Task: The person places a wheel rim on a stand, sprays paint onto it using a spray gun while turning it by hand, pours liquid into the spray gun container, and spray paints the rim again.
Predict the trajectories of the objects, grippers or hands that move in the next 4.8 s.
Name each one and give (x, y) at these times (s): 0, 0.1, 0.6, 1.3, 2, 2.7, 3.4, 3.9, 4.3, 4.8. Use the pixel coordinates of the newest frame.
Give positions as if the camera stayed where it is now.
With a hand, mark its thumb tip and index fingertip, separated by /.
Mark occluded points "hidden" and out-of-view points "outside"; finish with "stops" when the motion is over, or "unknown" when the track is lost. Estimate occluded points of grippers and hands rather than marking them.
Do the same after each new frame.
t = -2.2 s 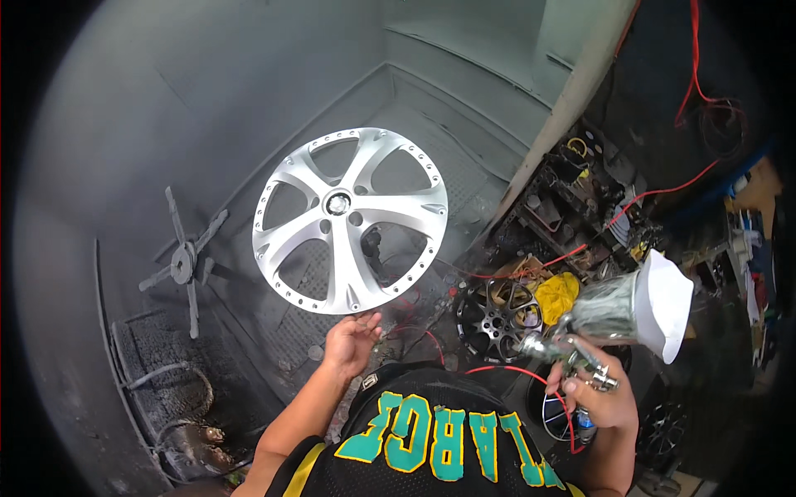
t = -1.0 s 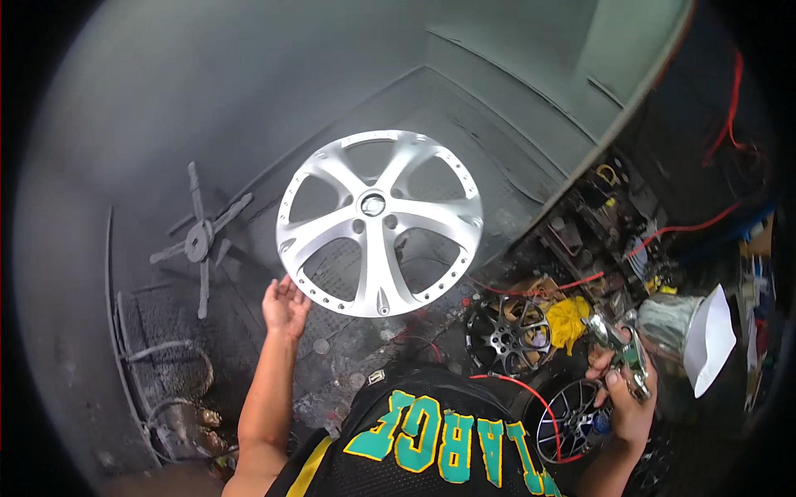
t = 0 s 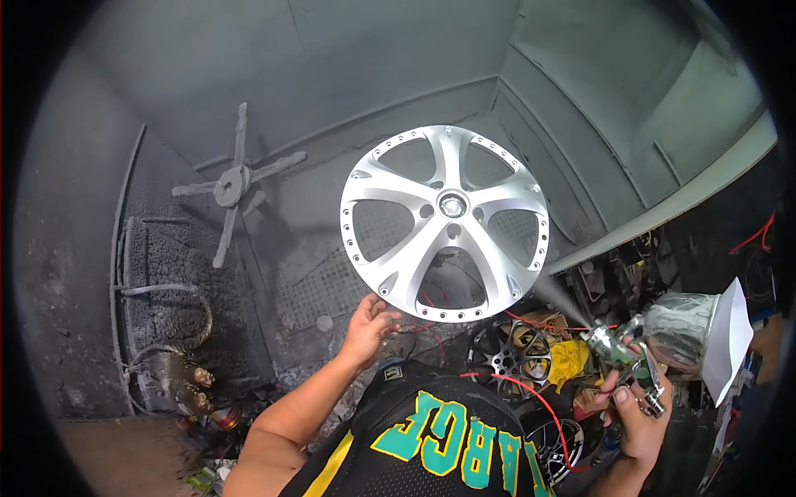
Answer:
spray gun with white paper filter: (655, 349) (661, 348) (625, 379) (648, 353) (660, 346) (660, 340) (659, 342) (682, 343) (663, 389) (650, 398)
left hand: (389, 319)/(388, 293) (392, 323)/(393, 296) (443, 361)/(451, 332) (430, 348)/(432, 318) (413, 322)/(411, 296) (409, 318)/(407, 296) (393, 307)/(389, 286) (412, 329)/(411, 312) (424, 333)/(422, 313) (412, 324)/(409, 302)
right hand: (619, 394)/(625, 347) (623, 386)/(634, 341) (590, 438)/(595, 381) (612, 404)/(621, 352) (622, 390)/(639, 341) (622, 380)/(638, 334) (616, 390)/(634, 341) (640, 380)/(654, 337) (629, 435)/(638, 384) (619, 438)/(629, 392)

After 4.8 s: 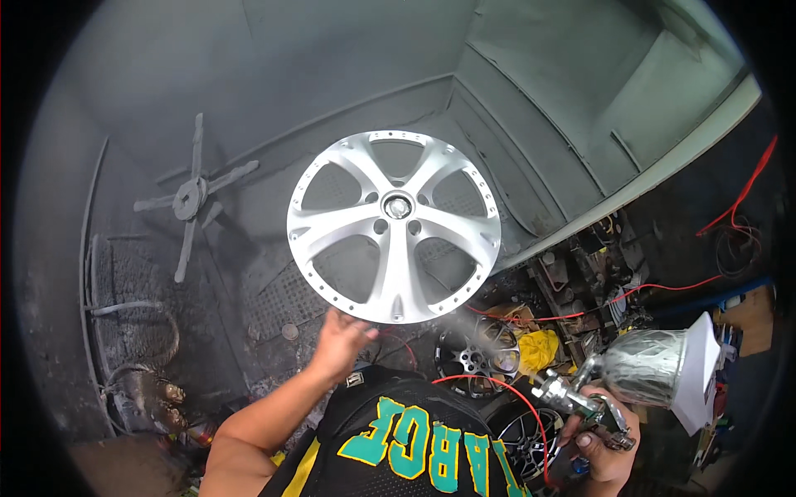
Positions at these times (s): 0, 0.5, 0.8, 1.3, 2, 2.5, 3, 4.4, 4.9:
spray gun with white paper filter: (616, 388) (614, 370) (560, 359) (634, 326) (612, 340) (601, 381) (619, 383) (576, 370) (628, 300)
left hand: (363, 325)/(359, 303) (396, 379)/(410, 370) (401, 373)/(415, 358) (372, 364)/(380, 349) (355, 330)/(352, 309) (357, 328)/(349, 295) (396, 381)/(414, 368) (400, 356)/(410, 341) (396, 339)/(405, 326)
right hand: (582, 432)/(592, 383) (577, 412)/(583, 374) (527, 415)/(529, 366) (593, 355)/(609, 317) (568, 376)/(576, 332) (573, 429)/(575, 381) (586, 426)/(595, 382) (540, 424)/(536, 378) (583, 324)/(596, 289)

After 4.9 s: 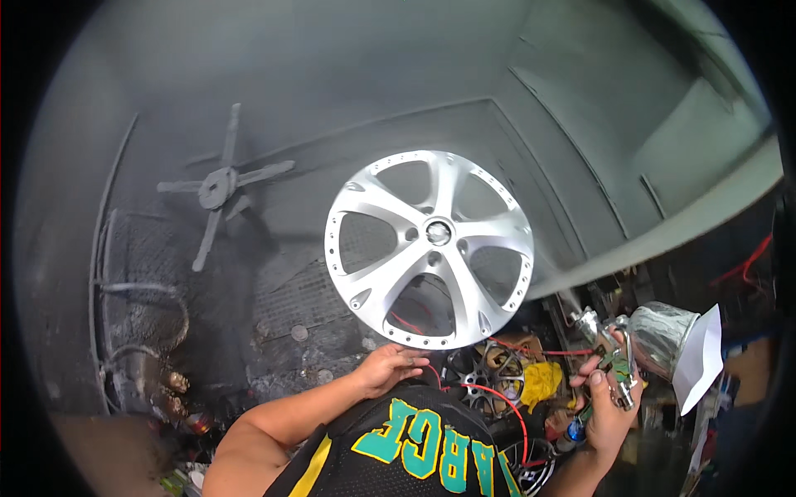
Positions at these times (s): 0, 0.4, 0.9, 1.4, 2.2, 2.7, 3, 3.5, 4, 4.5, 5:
spray gun with white paper filter: (639, 352) (634, 400) (650, 407) (632, 424) (641, 430) (633, 395) (652, 320) (627, 368) (638, 359) (432, 433) (297, 464)
left hand: (412, 361)/(422, 349) (424, 365)/(437, 351) (416, 365)/(429, 350) (379, 353)/(386, 339) (329, 302)/(337, 283) (338, 384)/(345, 386) (335, 362)/(338, 364) (309, 405)/(313, 405) (380, 437)/(379, 431) outside outside
right hand: (597, 371)/(612, 338) (601, 429)/(609, 393) (615, 418)/(628, 393) (595, 447)/(604, 415) (609, 454)/(618, 425) (595, 428)/(604, 395) (616, 352)/(626, 314) (600, 417)/(595, 374) (607, 393)/(602, 355) (442, 450)/(424, 441) (321, 468)/(308, 453)

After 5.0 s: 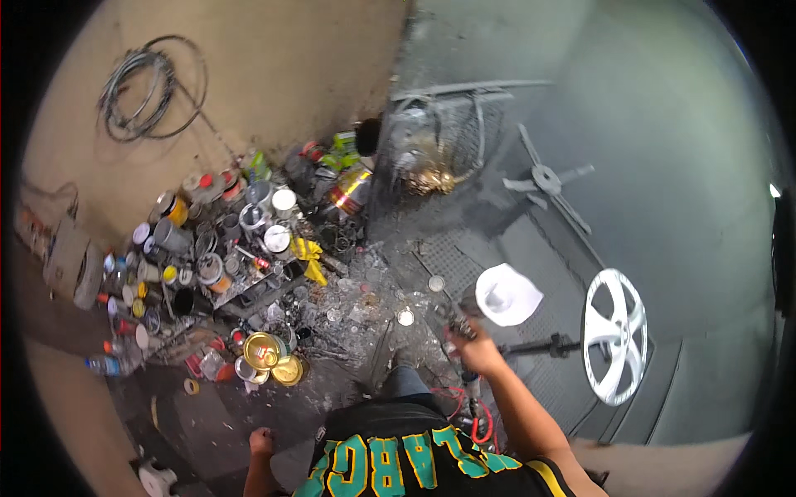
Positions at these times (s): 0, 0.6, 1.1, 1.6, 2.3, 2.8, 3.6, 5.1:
spray gun with white paper filter: (488, 311) (453, 134) (433, 123) stops
gray plastic mixing cup: (172, 237) (172, 237) (172, 237) (172, 237) (172, 237) (168, 229) (371, 194) (390, 197)
left hand: (269, 430)/(272, 432) (347, 428)/(345, 432) (391, 440)/(385, 438) (351, 406)/(347, 409) (191, 241)/(179, 240) (177, 245)/(174, 244) (292, 220)/(288, 205) (249, 240)/(257, 206)
right hand: (448, 336)/(451, 320) (433, 114)/(425, 122) (422, 101)/(412, 108) (426, 101)/(413, 110) (427, 141)/(445, 134) (361, 184)/(364, 166) (372, 218)/(383, 179) (385, 215)/(411, 188)

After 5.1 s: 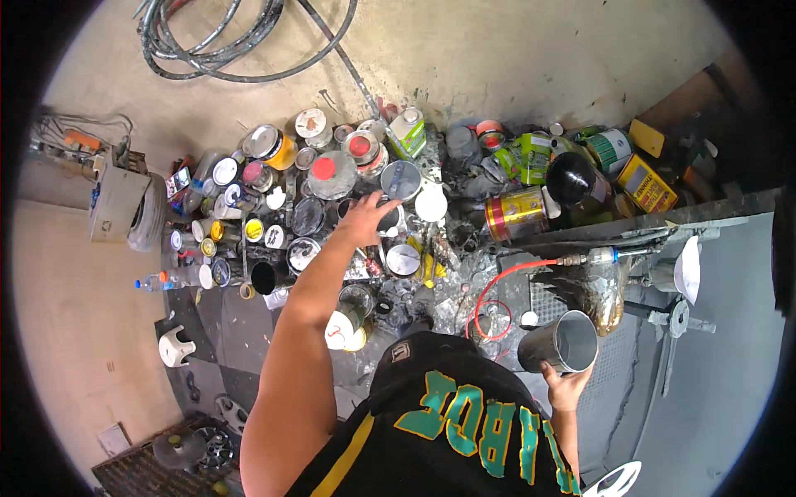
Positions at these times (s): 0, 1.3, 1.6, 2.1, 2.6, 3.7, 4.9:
gray plastic mixing cup: (560, 344) (571, 329) (590, 324) (577, 341) (582, 329) (559, 296) (561, 275)
paint can with stirring stick: (388, 220) (488, 290) (551, 380) (560, 395) (513, 322) (580, 240) (308, 244)
left hand: (373, 239)/(399, 200) (472, 326)/(460, 241) (528, 403)/(568, 331) (529, 414)/(585, 366) (505, 356)/(504, 284) (564, 302)/(597, 294) (336, 266)/(282, 236)
right hand: (541, 366)/(584, 335) (552, 353)/(592, 309) (565, 349)/(605, 307) (553, 363)/(583, 318) (562, 348)/(596, 309) (532, 314)/(573, 272) (545, 302)/(589, 260)

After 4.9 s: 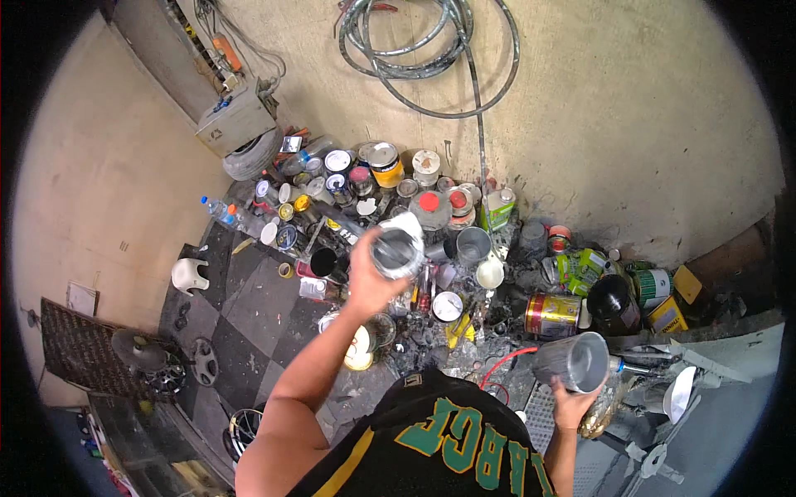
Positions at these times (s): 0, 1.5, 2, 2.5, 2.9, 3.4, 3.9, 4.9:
gray plastic mixing cup: (573, 363) (621, 451) (666, 457) (693, 425) (697, 422) (713, 424) (658, 402) (498, 215)
paint can with stirring stick: (397, 248) (360, 195) stops
left hand: (407, 277)/(380, 232) (439, 361)/(446, 351) (431, 380)/(435, 369) (426, 400)/(426, 390) (420, 392)/(421, 380) (410, 374)/(410, 362) (373, 368)/(368, 361) (362, 418)/(358, 414)
right hand: (551, 382)/(599, 361) (598, 452)/(634, 451) (647, 464)/(682, 457) (678, 446)/(715, 419) (684, 445)/(720, 417) (698, 446)/(735, 421) (662, 426)/(682, 399) (487, 230)/(525, 201)

